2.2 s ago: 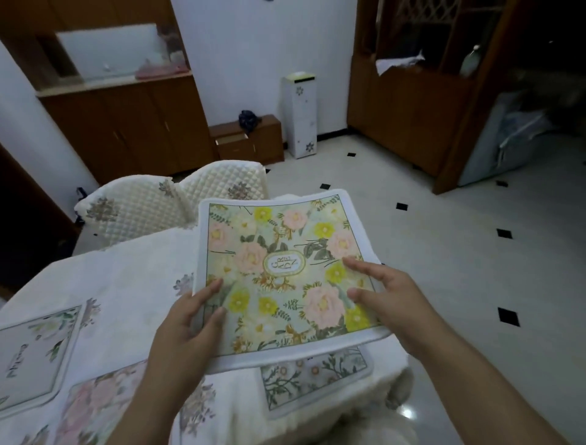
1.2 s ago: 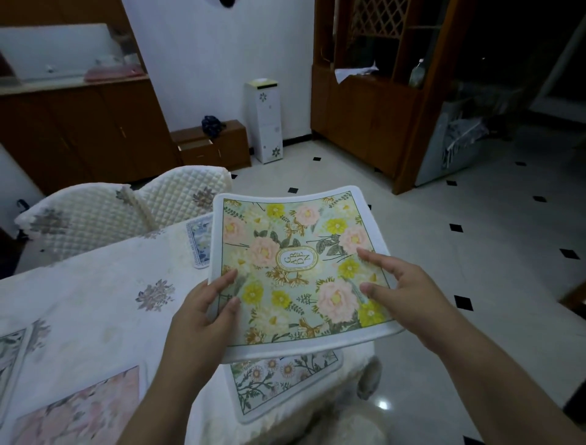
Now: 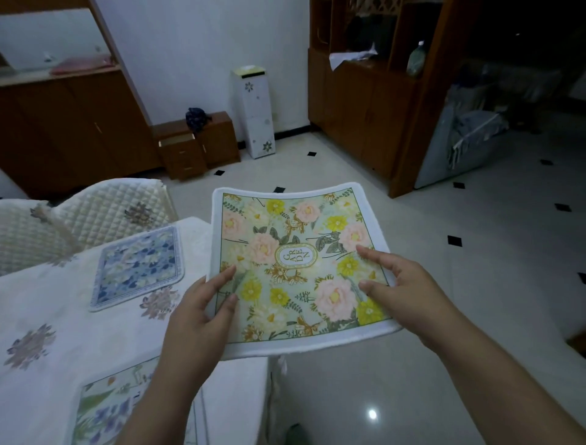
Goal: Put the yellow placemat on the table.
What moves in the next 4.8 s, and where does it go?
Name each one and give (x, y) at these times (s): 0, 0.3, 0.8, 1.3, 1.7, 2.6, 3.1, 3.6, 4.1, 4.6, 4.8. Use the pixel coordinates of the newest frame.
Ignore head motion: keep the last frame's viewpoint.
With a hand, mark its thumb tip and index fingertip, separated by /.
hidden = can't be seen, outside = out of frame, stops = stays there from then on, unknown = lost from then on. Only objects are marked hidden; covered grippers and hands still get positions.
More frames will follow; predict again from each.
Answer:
yellow floral placemat: (297, 263) (300, 212) (312, 176) (324, 139) (297, 125) (229, 91) (198, 84) (140, 90) (88, 102) (26, 105) (6, 112)
left hand: (235, 296)/(237, 268) (251, 240)/(252, 217) (272, 200)/(272, 183) (293, 163)/(288, 150) (272, 148)/(268, 136) (213, 108)/(208, 99) (190, 102)/(184, 94) (134, 109)/(126, 101) (87, 121)/(76, 115) (38, 121)/(22, 116) (22, 127)/(4, 122)
right hand: (362, 281)/(357, 246) (357, 227)/(354, 200) (355, 190)/(350, 169) (356, 148)/(349, 133) (327, 131)/(320, 118) (252, 99)/(245, 88) (217, 89)/(207, 81) (161, 93)/(150, 86) (108, 104)/(95, 98) (42, 107)/(24, 103) (20, 114)/(1, 110)

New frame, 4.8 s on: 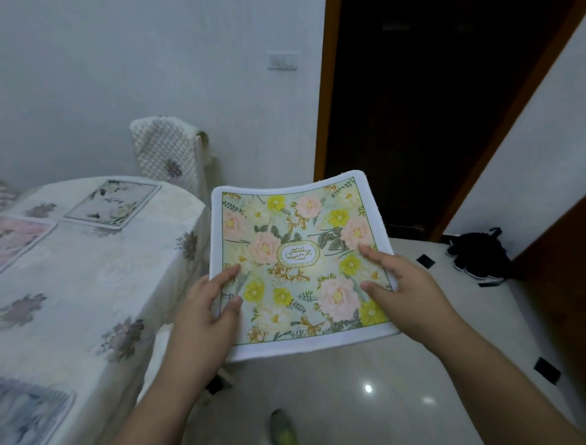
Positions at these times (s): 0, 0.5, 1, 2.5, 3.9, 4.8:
yellow floral placemat: (299, 261) (266, 176) (208, 166) (105, 269) stops
left hand: (238, 297)/(240, 266) (225, 203)/(224, 181) (183, 197)/(174, 178) (100, 308)/(89, 303) (115, 287)/(92, 289) (106, 300)/(83, 306)
right hand: (366, 280)/(361, 245) (313, 184)/(308, 159) (249, 159)/(236, 142) (150, 240)/(132, 243) (132, 258)/(121, 247) (133, 269)/(121, 259)

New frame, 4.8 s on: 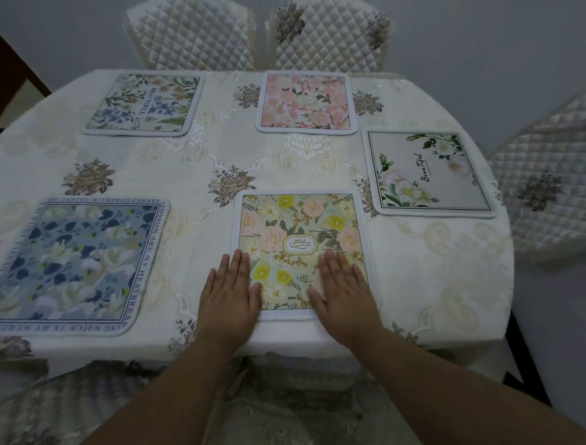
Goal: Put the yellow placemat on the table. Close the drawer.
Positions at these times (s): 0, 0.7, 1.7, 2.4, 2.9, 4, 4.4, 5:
left hand: (254, 282)/(243, 255) (261, 263)/(245, 235) (260, 264)/(246, 237) (271, 213)/(256, 190) (266, 271)/(262, 251) unknown
right hand: (313, 288)/(326, 255) (309, 229)/(323, 206) (337, 250)/(353, 224) stops

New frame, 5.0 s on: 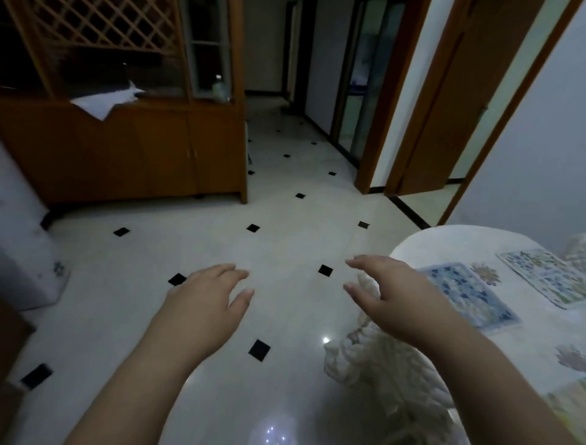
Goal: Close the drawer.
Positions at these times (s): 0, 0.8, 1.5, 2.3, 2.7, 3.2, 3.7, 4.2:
left hand: (250, 283)/(248, 264) (30, 257)/(15, 244) outside outside outside outside outside outside
right hand: (346, 280)/(347, 254) (136, 215)/(132, 199) outside outside outside outside outside outside

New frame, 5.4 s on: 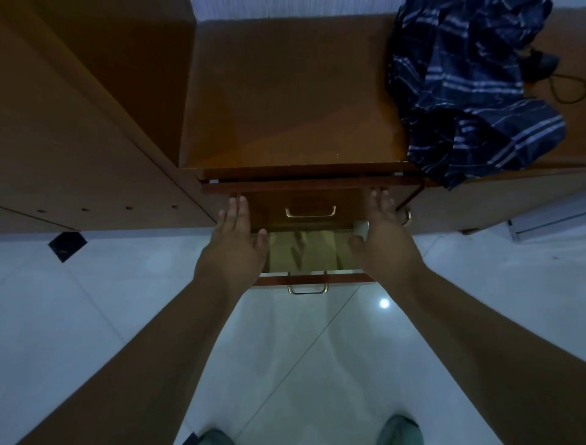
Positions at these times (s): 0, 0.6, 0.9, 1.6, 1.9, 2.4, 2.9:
wooden drawer with brass handle: (309, 260) (309, 260) (309, 260) (309, 260) (307, 247) (307, 240) (306, 235)
left hand: (264, 226)/(241, 195) (265, 218)/(240, 180) (261, 227)/(247, 207) (231, 284)/(259, 290) (254, 270)/(264, 267) (287, 275)/(253, 252) (283, 268)/(251, 238)
right hand: (356, 236)/(376, 191) (350, 222)/(374, 179) (363, 226)/(363, 217) (377, 271)/(356, 278) (356, 267)/(351, 264) (324, 282)/(359, 250) (323, 264)/(354, 236)

